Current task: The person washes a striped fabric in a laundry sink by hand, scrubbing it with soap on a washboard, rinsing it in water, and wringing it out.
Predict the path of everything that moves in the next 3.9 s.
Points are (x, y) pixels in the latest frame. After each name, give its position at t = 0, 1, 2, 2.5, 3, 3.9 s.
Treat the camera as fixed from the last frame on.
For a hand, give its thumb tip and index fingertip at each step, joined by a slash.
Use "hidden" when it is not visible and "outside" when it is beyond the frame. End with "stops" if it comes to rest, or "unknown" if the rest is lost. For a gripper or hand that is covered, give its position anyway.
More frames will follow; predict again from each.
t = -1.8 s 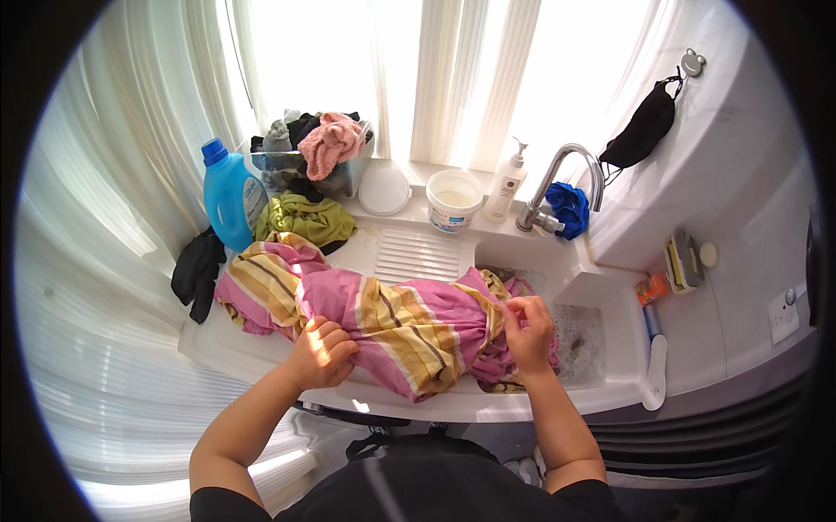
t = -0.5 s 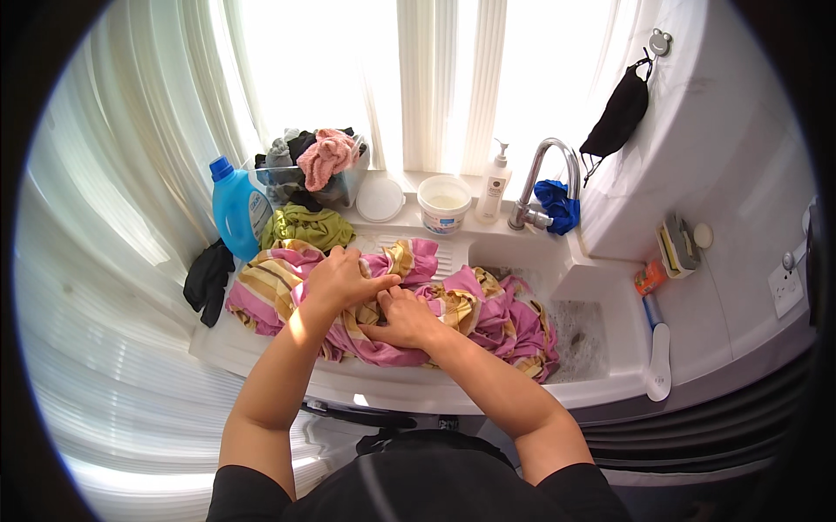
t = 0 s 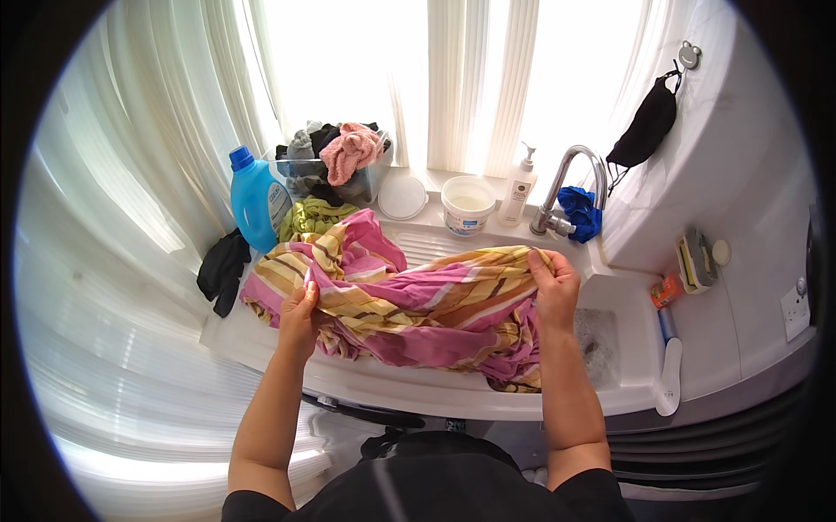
pink and yellow striped fabric: (398, 308) (396, 319) (423, 306) (406, 321) (409, 319) (412, 289)
left hand: (316, 281)/(331, 278) (390, 368)/(394, 360) (396, 246)/(381, 243) (395, 352)/(383, 329) (429, 379)/(426, 342) (433, 249)/(424, 248)
right hand: (528, 256)/(523, 258) (476, 288)/(481, 288) (558, 256)/(561, 261) (483, 302)/(491, 277) (437, 397)/(443, 346) (443, 270)/(454, 262)

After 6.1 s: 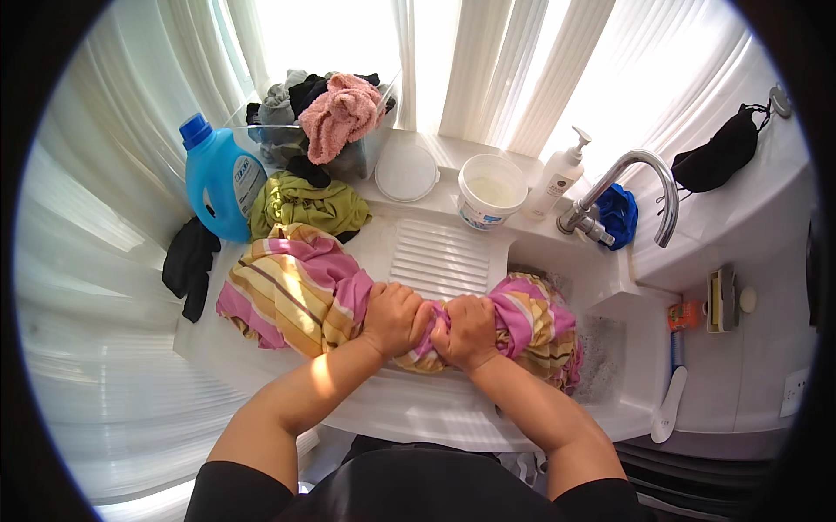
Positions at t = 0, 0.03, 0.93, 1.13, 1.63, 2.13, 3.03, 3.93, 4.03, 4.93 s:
pink and yellow striped fabric: (405, 326) (405, 314) (412, 324) (417, 346) (413, 354) (420, 315) (409, 319) (423, 286) (411, 321) (415, 307)
left hand: (429, 309)/(420, 311) (433, 289)/(423, 288) (446, 324)/(440, 301) (435, 365)/(427, 348) (444, 388)/(436, 348) (454, 308)/(441, 296) (428, 304)/(421, 305) (451, 260)/(439, 264) (445, 325)/(435, 311) (436, 290)/(425, 284)
right hand: (435, 324)/(448, 315) (442, 304)/(454, 295) (443, 345)/(459, 317) (428, 375)/(441, 354) (430, 393)/(440, 351) (444, 336)/(465, 312) (439, 306)/(444, 303) (440, 302)/(456, 278) (436, 364)/(443, 319) (437, 310)/(451, 297)

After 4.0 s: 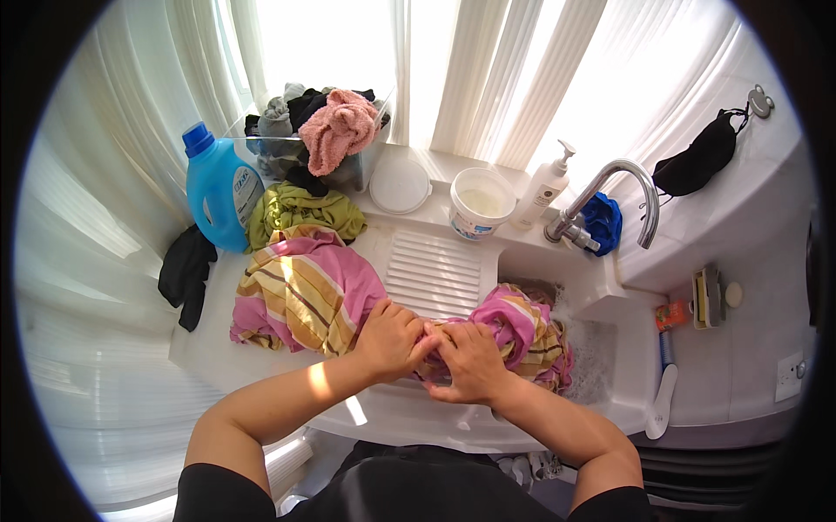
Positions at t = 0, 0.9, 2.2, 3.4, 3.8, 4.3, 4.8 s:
pink and yellow striped fabric: (405, 333) (408, 320) (417, 297) (422, 298) (416, 338) (421, 320) (426, 318)
left hand: (439, 336)/(429, 323) (428, 302)/(418, 297) (426, 253)/(416, 249) (438, 266)/(428, 274) (450, 379)/(433, 326) (441, 317)/(430, 317) (445, 305)/(430, 302)
right hand: (431, 374)/(437, 330) (430, 322)/(444, 309) (448, 266)/(456, 261) (445, 274)/(453, 269) (432, 389)/(443, 345) (432, 350)/(449, 320) (430, 337)/(449, 309)

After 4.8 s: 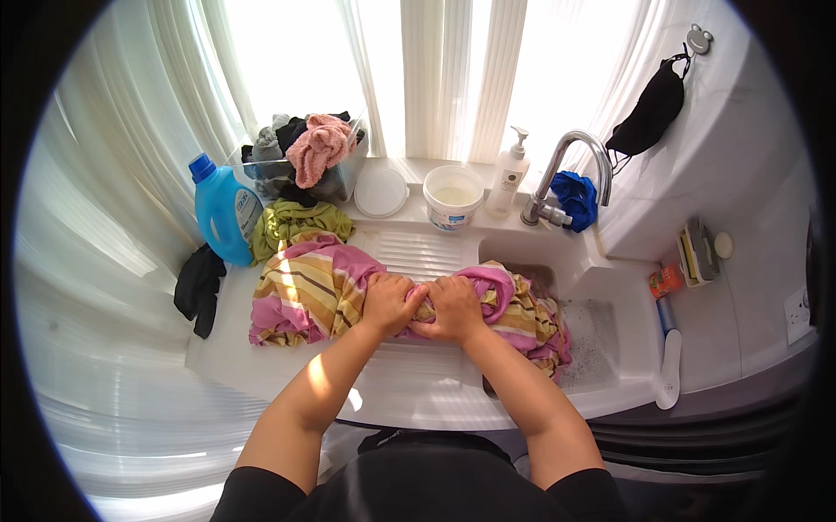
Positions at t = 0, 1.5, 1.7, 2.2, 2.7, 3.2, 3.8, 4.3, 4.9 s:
pink and yellow striped fabric: (408, 305) (411, 323) (398, 331) (385, 315) (392, 325) (392, 299) (390, 303) (396, 291) (389, 297)
left hand: (424, 292)/(412, 292) (390, 342)/(385, 311) (368, 359)/(356, 330) (303, 352)/(292, 300) (429, 313)/(417, 291) (418, 260)/(411, 256) (425, 256)/(402, 253) (420, 260)/(405, 263) (412, 253)/(399, 253)
right hand: (413, 321)/(427, 294) (503, 318)/(507, 301) (505, 298)/(507, 281) (419, 334)/(418, 308) (436, 324)/(449, 288) (424, 273)/(442, 264) (426, 266)/(435, 261) (424, 269)/(432, 262) (419, 273)/(427, 257)

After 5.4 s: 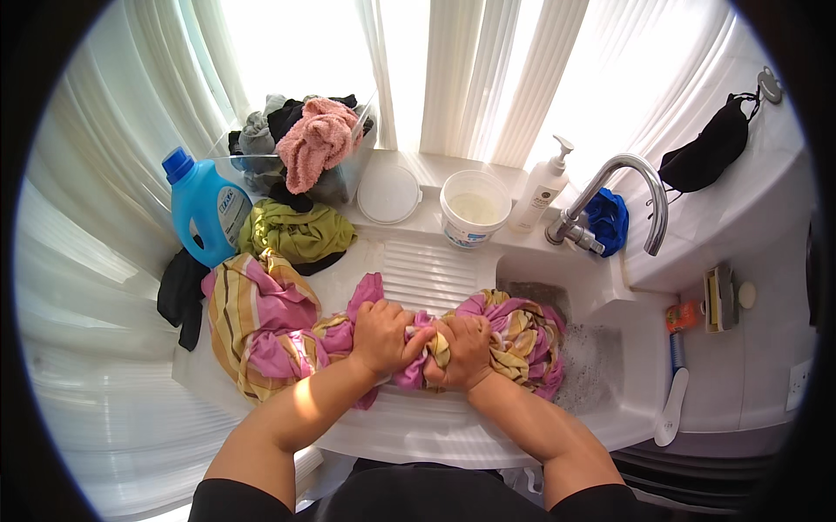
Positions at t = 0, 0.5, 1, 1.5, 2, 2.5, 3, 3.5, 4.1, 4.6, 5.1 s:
pink and yellow striped fabric: (389, 343) (397, 372) (388, 347) (390, 331) (394, 301) (392, 349) (392, 371) (387, 360) (386, 354) (390, 315) (390, 290)
left hand: (430, 339)/(412, 319) (430, 399)/(419, 368) (431, 353)/(405, 329) (429, 296)/(416, 288) (429, 261)/(410, 273) (431, 328)/(414, 328) (438, 411)/(421, 371) (436, 378)/(417, 347) (430, 358)/(415, 336) (432, 279)/(409, 282) (435, 255)/(416, 260)
right hand: (422, 360)/(433, 328) (435, 405)/(452, 383) (428, 374)/(441, 329) (429, 320)/(443, 305) (430, 288)/(447, 267) (429, 338)/(437, 320) (421, 411)/(431, 369) (425, 403)/(431, 346) (424, 380)/(435, 342) (440, 290)/(447, 274) (431, 278)/(443, 264)

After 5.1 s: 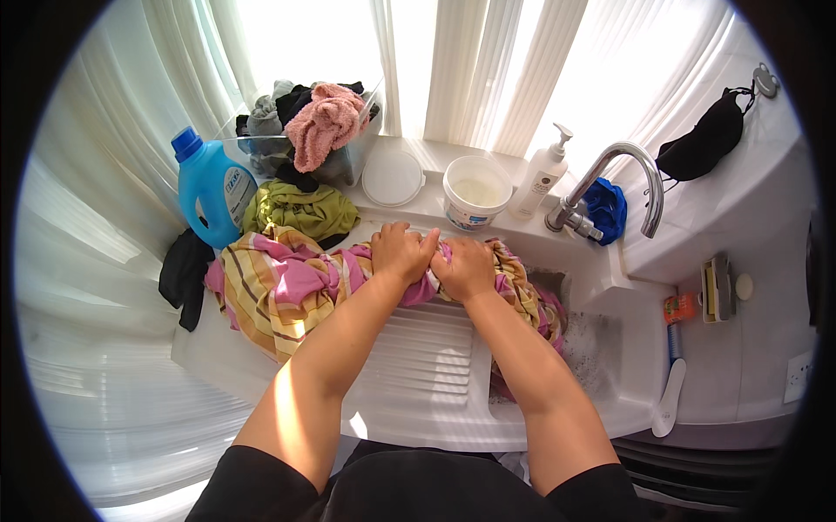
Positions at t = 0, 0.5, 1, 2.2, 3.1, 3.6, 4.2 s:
pink and yellow striped fabric: (392, 277) (396, 306) (386, 337) (420, 329) (395, 326) (371, 315) (375, 308)
left hand: (436, 243)/(417, 248) (434, 274)/(419, 275) (447, 376)/(421, 323) (430, 323)/(420, 290) (448, 371)/(464, 308) (340, 360)/(317, 276) (429, 238)/(390, 214)
right hand: (432, 265)/(444, 252) (436, 285)/(448, 274) (424, 378)/(432, 331) (487, 351)/(503, 315) (531, 312)/(541, 297) (436, 271)/(443, 239) (420, 238)/(425, 237)

